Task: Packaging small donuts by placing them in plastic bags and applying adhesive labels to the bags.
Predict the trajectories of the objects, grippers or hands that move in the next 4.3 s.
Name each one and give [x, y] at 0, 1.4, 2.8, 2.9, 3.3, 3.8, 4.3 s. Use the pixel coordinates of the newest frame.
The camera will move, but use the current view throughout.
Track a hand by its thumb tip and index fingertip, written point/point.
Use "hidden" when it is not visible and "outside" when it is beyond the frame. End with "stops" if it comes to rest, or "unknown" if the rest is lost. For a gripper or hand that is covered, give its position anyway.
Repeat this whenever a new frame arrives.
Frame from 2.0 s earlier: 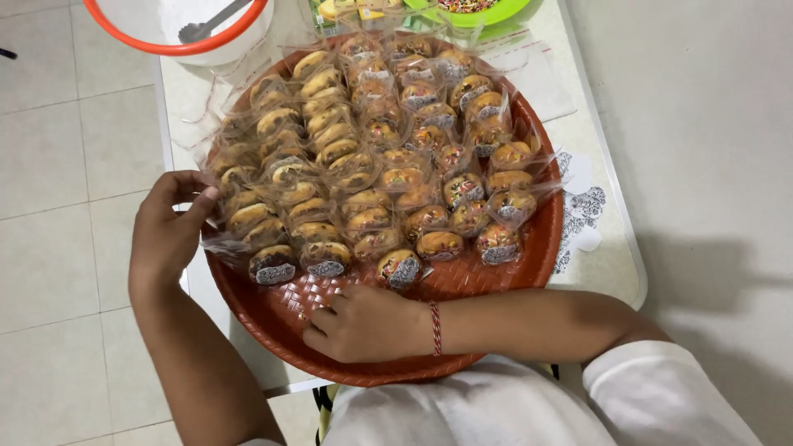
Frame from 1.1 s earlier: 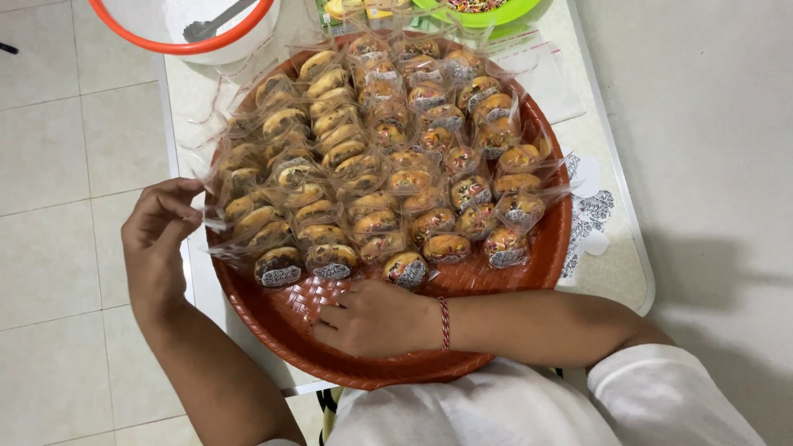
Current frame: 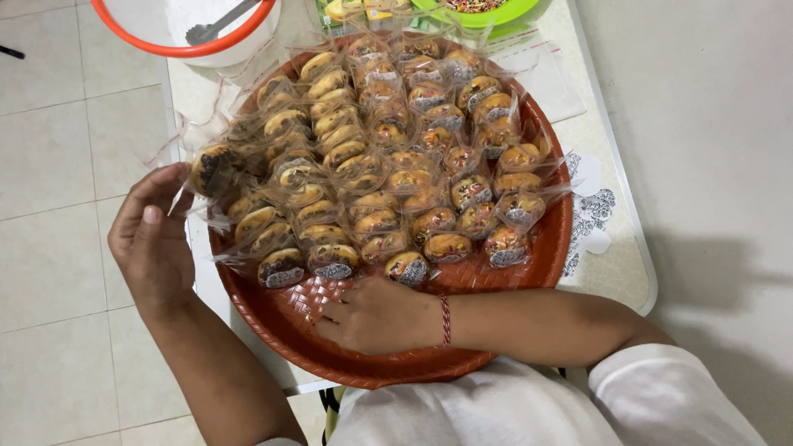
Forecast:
bagged chocolate sprinkle donut: [217, 170] [310, 330] [364, 235] [384, 217] [373, 189] [369, 201] [371, 204]
round printed label: hidden hidden hidden hidden hidden [583, 165] [604, 127]
bagged labeled donut: [281, 266] [286, 277] [265, 246] stops
bagged labeled donut: [256, 224] [269, 233] [250, 205] stops
left hand: [157, 208]/[171, 174] [294, 302]/[268, 244] [376, 261]/[378, 214] [390, 244]/[397, 202] [376, 209]/[376, 191] [382, 224]/[371, 183] [382, 223]/[347, 187]
right hand: [337, 309]/[335, 324] [323, 342]/[311, 319] [381, 256]/[387, 175] [424, 238]/[435, 156] [586, 160]/[584, 146] [578, 157]/[586, 157] [624, 125]/[618, 128]

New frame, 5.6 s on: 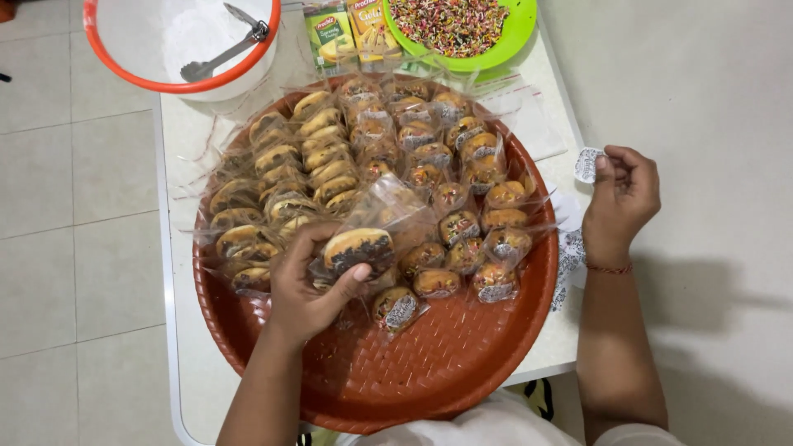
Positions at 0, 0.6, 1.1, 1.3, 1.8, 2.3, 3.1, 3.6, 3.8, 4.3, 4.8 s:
bagged chocolate sprinkle donut: [359, 253] [387, 228] [380, 224] [387, 228] [388, 229] [381, 221] [383, 221] [382, 222] [382, 222] [191, 312] [270, 302]
round printed label: [590, 165] [460, 168] [439, 180] [439, 182] [415, 224] [406, 216] [397, 225] [396, 229] [393, 231] [187, 332] hidden
left hand: [364, 267]/[344, 233] [390, 241]/[390, 200] [384, 241]/[381, 206] [388, 248]/[390, 209] [392, 246]/[389, 217] [389, 243]/[389, 203] [391, 242]/[385, 205] [394, 245]/[388, 207] [395, 244]/[388, 209] [174, 347]/[156, 312] [268, 326]/[254, 294]
right hand: [602, 156]/[609, 151] [475, 154]/[483, 135] [443, 163]/[452, 144] [446, 164]/[458, 139] [428, 204]/[430, 167] [479, 155]/[441, 158] [463, 188]/[428, 183] [457, 192]/[419, 186] [457, 194]/[418, 185] [425, 255]/[430, 235] [443, 262]/[431, 236]

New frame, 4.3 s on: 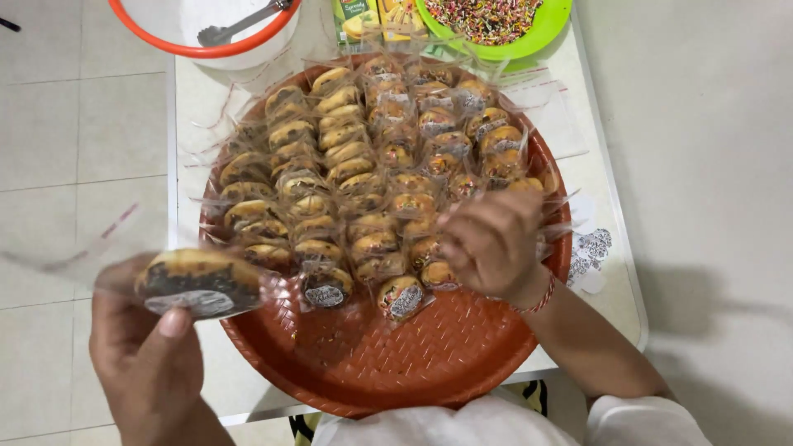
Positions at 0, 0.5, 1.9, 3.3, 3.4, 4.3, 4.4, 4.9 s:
bagged chocolate sprinkle donut: [198, 282] [274, 279] [285, 319] stops
bagged labeled donut: [250, 213] [250, 213] [250, 213] [250, 213] [250, 213] [253, 226] [254, 233] [253, 242]
left hand: [176, 316]/[158, 279] [270, 302]/[258, 269] [200, 191]/[210, 190] [167, 178]/[179, 174] [178, 178]/[161, 160] [193, 224]/[199, 227] [203, 240]/[220, 268] [179, 203]/[171, 202]
right hand: [441, 244]/[446, 224] [459, 252]/[449, 224] [454, 244]/[448, 225] [451, 240]/[446, 221] stops

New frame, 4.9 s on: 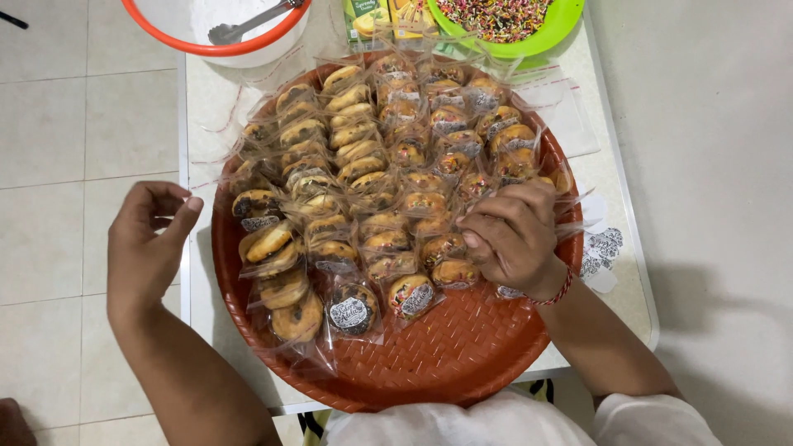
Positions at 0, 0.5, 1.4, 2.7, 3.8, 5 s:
bagged chocolate glazed donut: [254, 175] [252, 179] [201, 201] [364, 246] [421, 231] [424, 232]
round printed label: hidden hidden hidden [592, 232] [489, 178] [450, 232]
left hand: [194, 201]/[186, 201] [206, 191]/[200, 183] [130, 183]/[118, 185] [377, 271]/[358, 184] [411, 254]/[417, 197] [412, 252]/[414, 194]
right hand: [468, 237]/[463, 221] [468, 238]/[463, 221] [665, 180]/[657, 168] [584, 226]/[586, 230] [509, 174]/[480, 150] [538, 190]/[475, 175]

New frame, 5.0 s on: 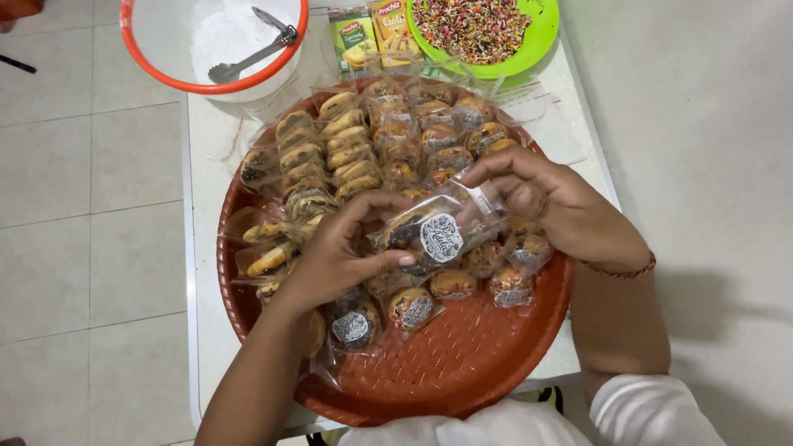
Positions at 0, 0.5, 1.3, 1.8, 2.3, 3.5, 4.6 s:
bagged chocolate sprinkle donut: [310, 332] [310, 332] [310, 332] [310, 332] [308, 331] [291, 281] [280, 281]
bagged chocolate glazed donut: [418, 238] [415, 236] [423, 240] [450, 231] [460, 227] [281, 347] [265, 311]
round printed label: [441, 237] [429, 246] [427, 252] [444, 244] [457, 242] hidden hidden
bagged labeled donut: [288, 303] [288, 303] [288, 303] [288, 303] [288, 303] [286, 252] [274, 262]
left hand: [408, 259]/[408, 204] [411, 261]/[407, 203] [398, 286]/[379, 208] [301, 393]/[278, 361] [307, 358]/[296, 341] [274, 261]/[263, 248] [233, 147]/[232, 151]
right hand: [517, 192]/[462, 183] [508, 217]/[444, 205] [445, 257]/[452, 169] [463, 255]/[498, 213] [471, 250]/[501, 208] [308, 332]/[301, 328] [308, 303]/[276, 291]

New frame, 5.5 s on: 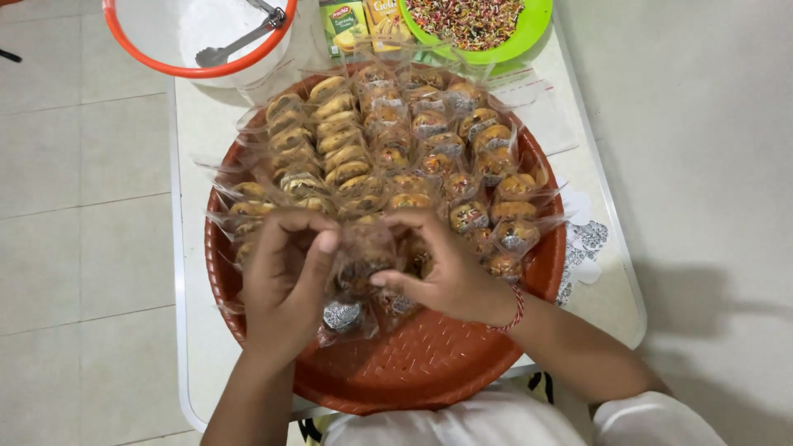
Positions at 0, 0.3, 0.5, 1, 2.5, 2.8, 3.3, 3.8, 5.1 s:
bagged chocolate donut with colored sprinkles: [365, 258] [400, 230] [408, 223] [381, 222] [382, 232] [376, 231] [378, 234] [375, 237] [385, 250]
round printed label: hidden hidden hidden hidden [572, 193] [577, 186] [597, 170] [620, 146] [433, 240]
left hand: [327, 234]/[329, 224] [373, 211]/[381, 175] [396, 227]/[395, 192] [386, 237]/[370, 203] [390, 244]/[376, 211] [384, 237]/[373, 209] [386, 246]/[373, 214] [382, 249]/[376, 216] [395, 275]/[378, 209]
right hand: [378, 284]/[383, 222] [410, 242]/[437, 197] [420, 233]/[449, 191] [502, 220]/[540, 178] [578, 174]/[575, 168] [582, 173]/[584, 168] [622, 169]/[612, 163] [648, 166]/[614, 159] [447, 219]/[427, 204]

